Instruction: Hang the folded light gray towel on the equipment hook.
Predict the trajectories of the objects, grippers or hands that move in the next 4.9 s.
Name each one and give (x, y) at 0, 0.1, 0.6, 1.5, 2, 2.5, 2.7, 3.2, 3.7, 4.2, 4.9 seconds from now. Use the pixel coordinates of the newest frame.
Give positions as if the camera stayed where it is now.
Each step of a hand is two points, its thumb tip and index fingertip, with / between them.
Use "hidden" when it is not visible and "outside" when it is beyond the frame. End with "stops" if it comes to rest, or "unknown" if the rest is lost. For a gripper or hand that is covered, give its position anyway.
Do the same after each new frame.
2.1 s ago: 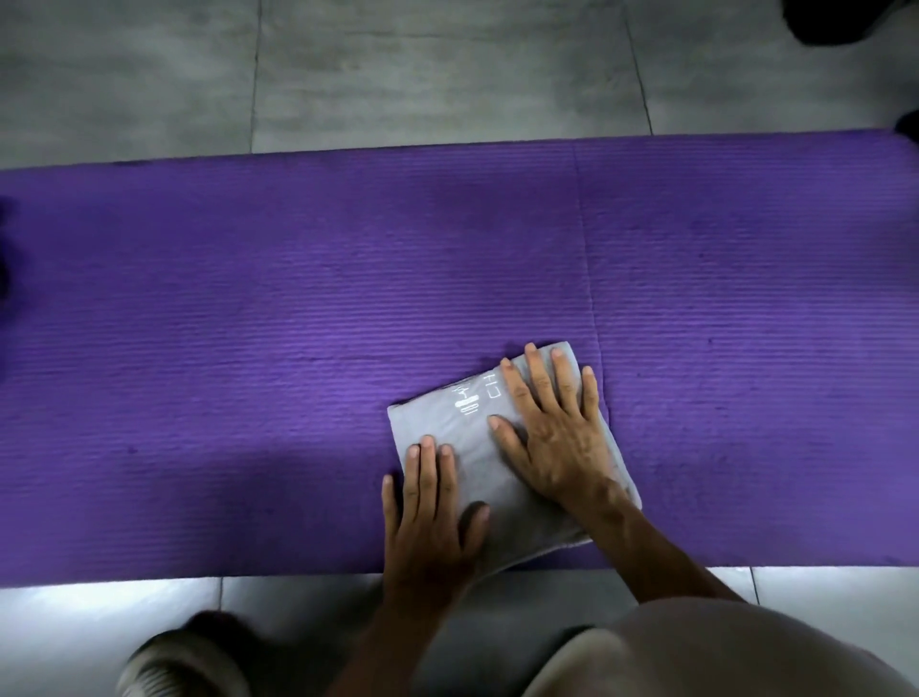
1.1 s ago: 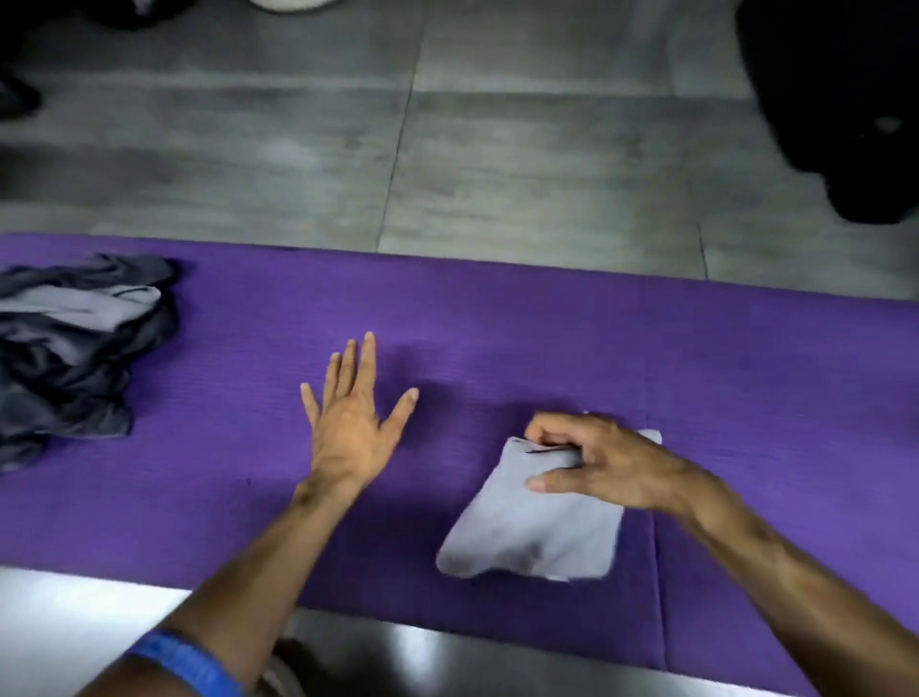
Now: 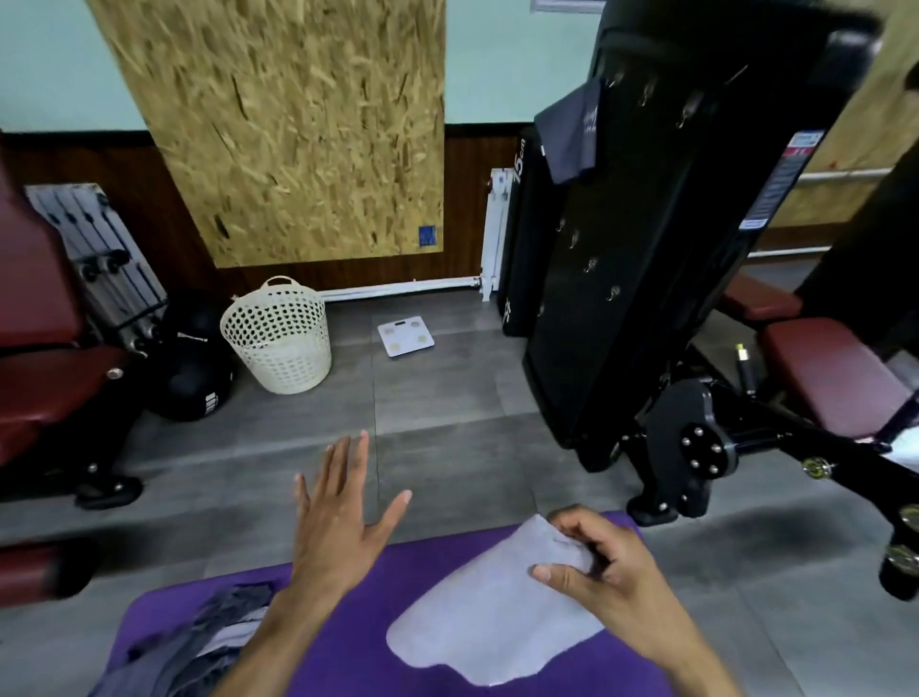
light gray towel: (495, 606) (482, 601) (521, 422) (498, 194) (532, 152) (552, 136) (554, 140) (571, 124) (572, 123) (575, 131) (582, 126)
left hand: (402, 494)/(358, 431) (397, 479)/(353, 417) (459, 350)/(425, 306) (484, 185)/(468, 171) (512, 141)/(500, 123) (563, 115)/(557, 124) (568, 115)/(561, 125) (583, 96)/(576, 107) (591, 95)/(588, 101) (590, 105)/(585, 112) (601, 92)/(601, 96)
right hand: (532, 576)/(551, 557) (521, 567)/(539, 544) (556, 395)/(563, 388) (518, 174)/(524, 178) (546, 139)/(552, 132) (564, 113)/(565, 105) (569, 115)/(574, 111) (590, 92)/(588, 96) (598, 88)/(597, 88) (596, 99)/(604, 85) (611, 91)/(613, 84)

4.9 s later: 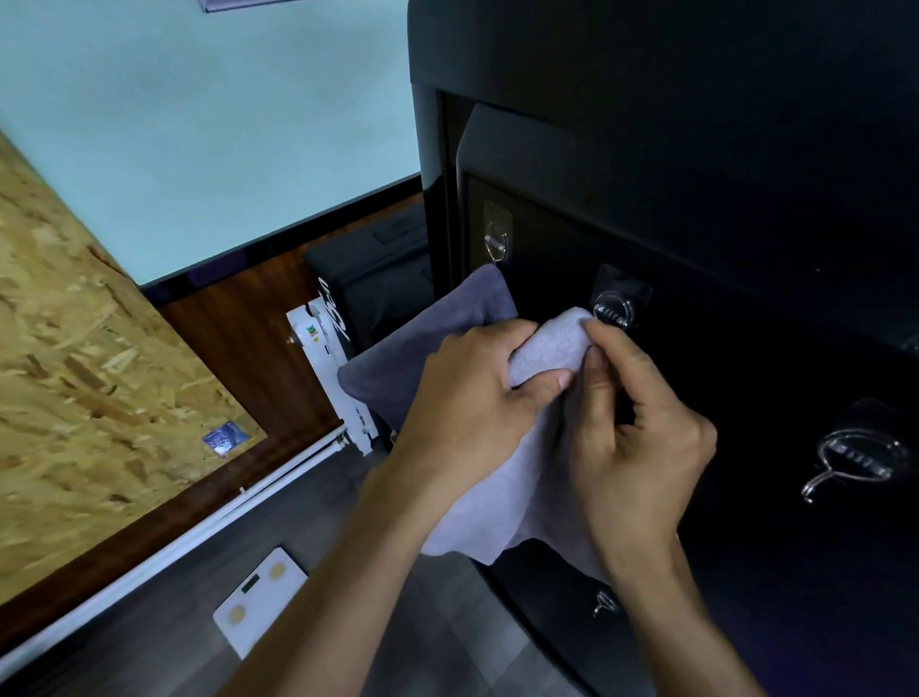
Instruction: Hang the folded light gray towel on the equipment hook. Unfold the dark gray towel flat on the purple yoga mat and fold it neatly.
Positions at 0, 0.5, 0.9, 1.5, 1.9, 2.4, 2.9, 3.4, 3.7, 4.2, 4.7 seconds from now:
light gray towel: (528, 460) (540, 483) (550, 469) (556, 431) (549, 464) stops
left hand: (568, 366)/(557, 355) (569, 399)/(564, 390) (565, 401)/(563, 390) (540, 420)/(519, 415) (372, 645)/(320, 582) outside unknown
right hand: (606, 361)/(600, 326) (610, 389)/(606, 343) (594, 401)/(609, 347) (564, 493)/(569, 442) (506, 679)/(496, 632) outside unknown

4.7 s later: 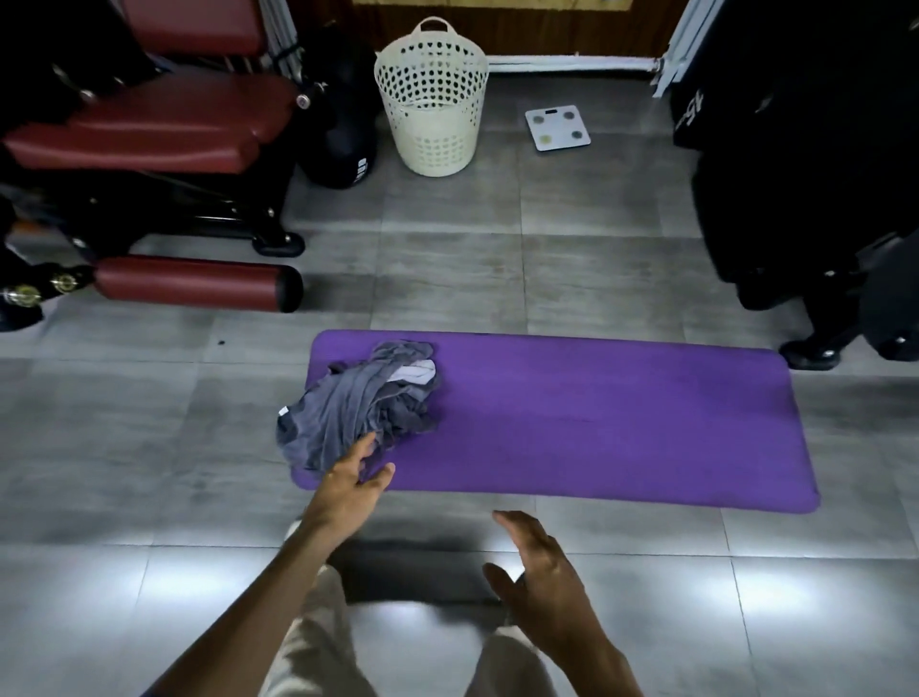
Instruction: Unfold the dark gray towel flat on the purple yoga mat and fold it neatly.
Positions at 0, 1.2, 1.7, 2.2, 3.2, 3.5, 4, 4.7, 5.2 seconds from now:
dark gray towel: (342, 407) (347, 400) (272, 337) (283, 309) (827, 434) (871, 394) outside (882, 301) (850, 304)
left hand: (393, 467)/(376, 434) (307, 420)/(310, 416) (239, 363)/(250, 349) (171, 266)/(178, 248) (648, 343)/(642, 348) (673, 344)/(697, 342) outside (829, 179)/(879, 159) (772, 301)/(784, 315)
right hand: (481, 562)/(490, 507) (329, 424)/(336, 425) (242, 312)/(263, 304) (193, 185)/(139, 128) outside outside outside outside outside

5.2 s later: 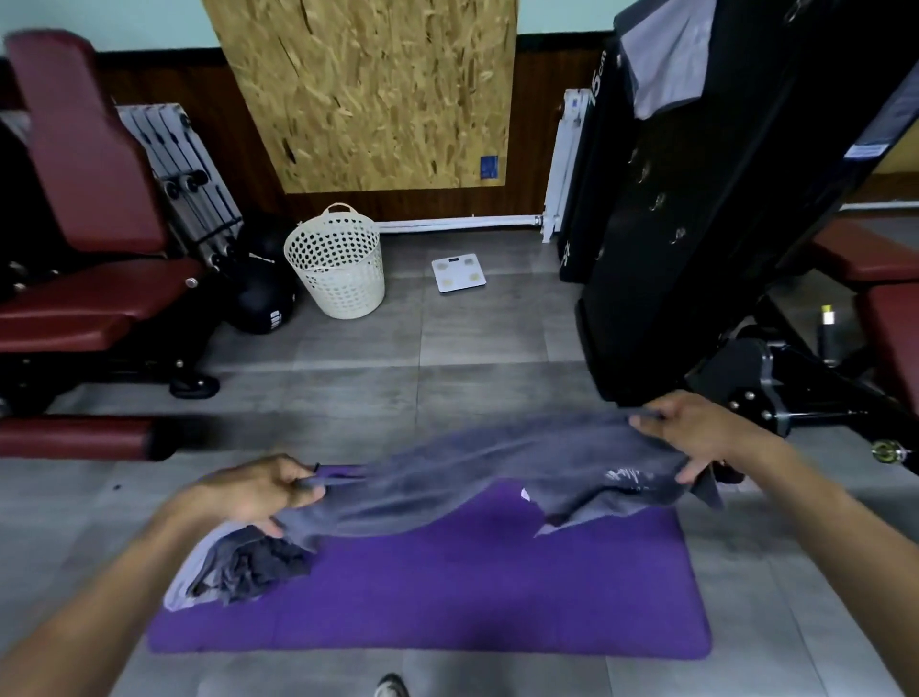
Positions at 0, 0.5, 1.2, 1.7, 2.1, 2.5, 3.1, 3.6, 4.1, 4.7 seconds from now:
dark gray towel: (488, 467) (472, 446) (444, 472) (417, 563) (430, 597) (464, 431) (483, 509) (488, 541) (476, 547) (489, 538)
left hand: (320, 489)/(312, 506) (297, 404)/(310, 414) (257, 440)/(244, 448) unknown
right hand: (630, 407)/(634, 431) (664, 368)/(663, 399) (660, 429)/(658, 440) (589, 602)/(607, 618) (570, 528)/(587, 531) (577, 423)/(585, 427) (572, 562)/(576, 570) (588, 615)/(584, 604) (587, 599)/(591, 587) (593, 579)/(603, 576)

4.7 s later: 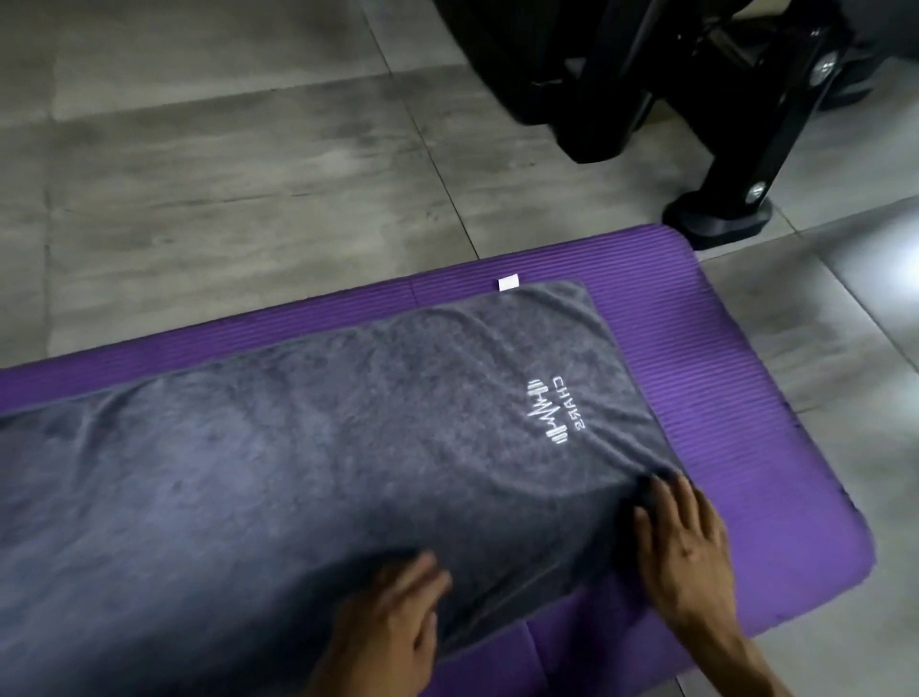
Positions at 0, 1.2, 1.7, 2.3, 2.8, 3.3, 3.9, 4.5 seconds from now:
dark gray towel: (287, 503) (300, 517) (282, 525) (311, 513) (319, 502) (310, 502) (328, 492) (239, 574)
left hand: (440, 619)/(425, 550) (439, 611)/(407, 493) outside/(406, 655) outside/(388, 657) outside/(278, 694) outside outside outside
right hand: (616, 500)/(626, 477) (590, 540)/(607, 491) (691, 523)/(698, 514) (679, 539)/(671, 532) (681, 536)/(670, 531) (689, 539)/(672, 534) (352, 585)/(357, 566) outside

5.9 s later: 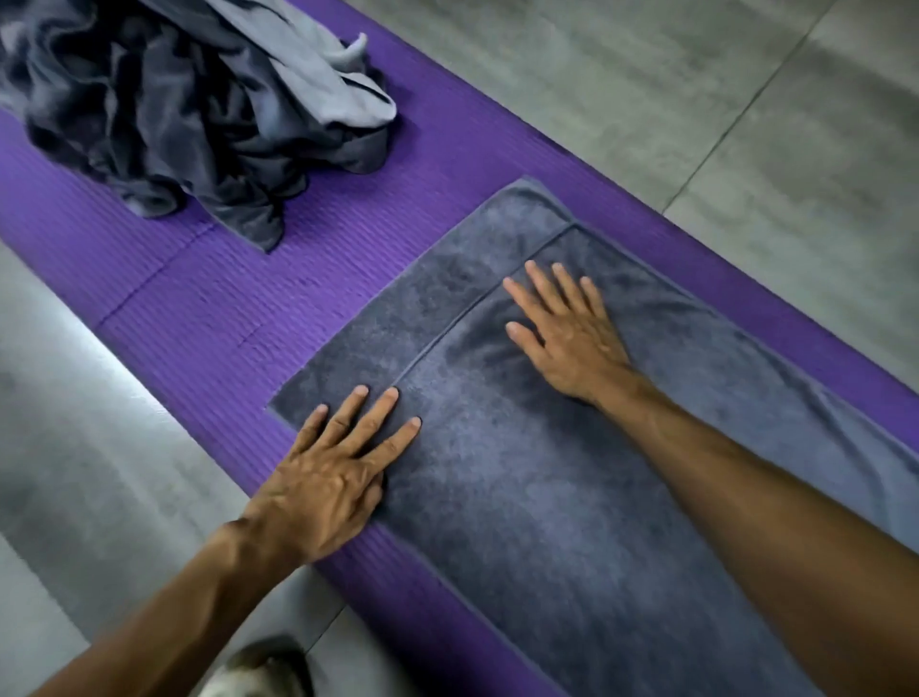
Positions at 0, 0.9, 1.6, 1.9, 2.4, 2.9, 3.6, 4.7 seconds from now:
dark gray towel: (675, 539) (675, 539) (675, 539) (675, 539) (675, 539) (675, 539) (697, 539) (713, 570)
left hand: (374, 478)/(402, 420) outside outside outside outside outside outside (357, 402)/(335, 380)
right hand: (516, 323)/(517, 279) outside outside outside outside outside outside (557, 667)/(550, 621)

